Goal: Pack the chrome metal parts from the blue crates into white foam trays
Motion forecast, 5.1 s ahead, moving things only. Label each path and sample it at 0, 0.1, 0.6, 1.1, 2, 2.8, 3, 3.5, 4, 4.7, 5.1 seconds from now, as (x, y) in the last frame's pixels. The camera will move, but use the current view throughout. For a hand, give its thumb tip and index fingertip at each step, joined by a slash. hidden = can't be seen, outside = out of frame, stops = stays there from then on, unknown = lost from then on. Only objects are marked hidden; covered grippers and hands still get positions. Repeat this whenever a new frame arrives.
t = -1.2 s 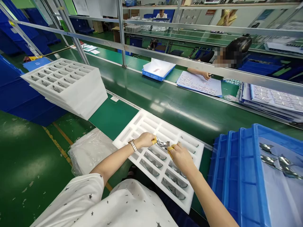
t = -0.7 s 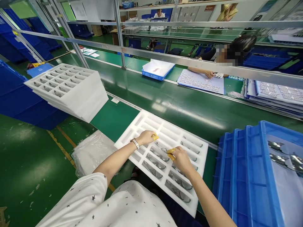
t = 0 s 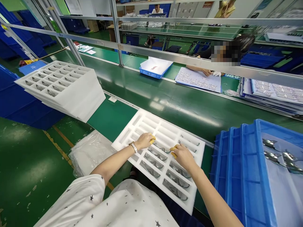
chrome metal part: (290, 159) (290, 159) (290, 159) (290, 159) (291, 155) outside outside (168, 135) (163, 139) stops
chrome metal part: (273, 158) (273, 158) (273, 158) (273, 158) (276, 154) (293, 145) (269, 124) (151, 118) (149, 125) (163, 129) (166, 135)
left hand: (153, 141)/(155, 140) (152, 140)/(155, 140) (151, 139)/(152, 140) (150, 139)/(153, 139) (276, 151)/(272, 152) (282, 143)/(277, 143) (264, 133)/(254, 135) (151, 124)/(149, 126) (146, 129)/(144, 132) (153, 128)/(152, 131) (162, 125)/(163, 126)
right hand: (174, 150)/(170, 151) (173, 151)/(170, 152) (172, 151)/(169, 151) (169, 150)/(166, 152) outside outside outside (180, 141)/(176, 142) (173, 143)/(169, 146) (175, 137)/(171, 134) (174, 137)/(170, 138)

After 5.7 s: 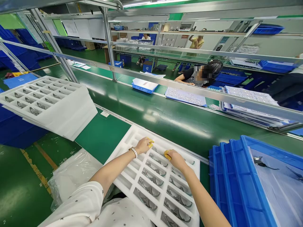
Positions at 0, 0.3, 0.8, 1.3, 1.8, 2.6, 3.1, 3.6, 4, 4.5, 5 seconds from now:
chrome metal part: outside outside outside outside outside (284, 185) (291, 186) outside outside (167, 142) (166, 145)
chrome metal part: (262, 163) (262, 163) (262, 163) (262, 163) (262, 163) (261, 158) (256, 156) (277, 159) (271, 158) (142, 139) (141, 145)
left hand: (151, 145)/(153, 143) (152, 146)/(153, 145) (153, 148)/(153, 146) (150, 144)/(152, 145) (167, 138)/(168, 138) (252, 159)/(250, 155) (251, 152)/(248, 150) (266, 153)/(260, 152) (252, 158)/(247, 160) (137, 145)/(137, 146) (134, 150)/(136, 152)
right hand: (167, 155)/(165, 158) (168, 155)/(165, 156) (168, 156)/(165, 159) (192, 159)/(186, 156) outside outside outside outside outside (182, 151)/(178, 152) (173, 149)/(170, 151)

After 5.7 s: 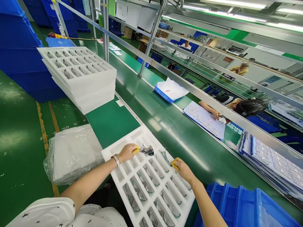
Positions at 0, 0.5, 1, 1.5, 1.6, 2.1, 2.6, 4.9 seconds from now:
chrome metal part: (147, 150) (147, 150) (153, 148) (154, 139) (154, 140) (154, 141) (154, 144) hidden
left hand: (138, 149)/(139, 152) (138, 150)/(139, 152) (142, 144)/(141, 147) (138, 134)/(140, 131) (136, 136)/(137, 131) (135, 138)/(137, 133) (135, 137)/(137, 132) (121, 143)/(120, 135)
right hand: (174, 164)/(171, 168) (174, 164)/(171, 167) (162, 154)/(160, 156) (161, 145)/(159, 148) (161, 144)/(159, 148) (158, 142)/(157, 145) (159, 145)/(157, 145) (196, 192)/(188, 183)

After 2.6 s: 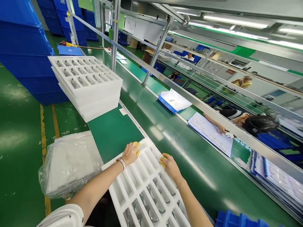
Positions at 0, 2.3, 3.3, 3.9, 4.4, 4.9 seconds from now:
chrome metal part: hidden outside (151, 159) (150, 159) (155, 161) hidden
left hand: (138, 151)/(140, 144) (122, 156)/(122, 147) (117, 163)/(120, 157) (118, 162)/(119, 155) (116, 160)/(119, 152) (159, 174)/(159, 164)
right hand: (164, 161)/(160, 161) outside/(199, 215) (157, 165)/(153, 165) (157, 165)/(151, 166) (160, 172)/(155, 168) unknown

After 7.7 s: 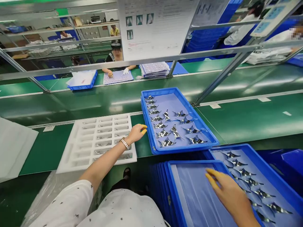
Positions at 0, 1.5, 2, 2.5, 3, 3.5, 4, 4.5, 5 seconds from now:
chrome metal part: hidden hidden (112, 128) (90, 134) (92, 134) (93, 135) (90, 134) (87, 133) (87, 133)
chrome metal part: hidden (155, 113) (74, 141) (77, 142) (78, 143) (79, 143) (81, 136) (88, 140) (88, 140)
left hand: (145, 130)/(147, 128) (147, 122)/(147, 122) (73, 149)/(76, 152) (73, 153)/(75, 153) (74, 153)/(76, 153) (75, 153)/(77, 153) (74, 143)/(74, 145) (77, 138)/(81, 138) (80, 140)/(84, 137)

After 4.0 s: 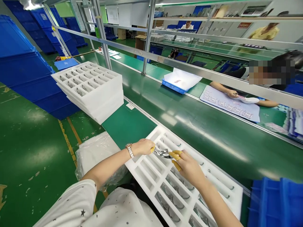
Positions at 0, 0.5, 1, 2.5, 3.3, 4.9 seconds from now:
left hand: (150, 149)/(150, 152) (151, 143)/(154, 145) (150, 144)/(154, 144) (153, 148)/(154, 148) (154, 144)/(155, 143) unknown
right hand: (174, 158)/(170, 156) (170, 164)/(166, 167) (169, 162)/(164, 163) (171, 163)/(166, 166) outside unknown

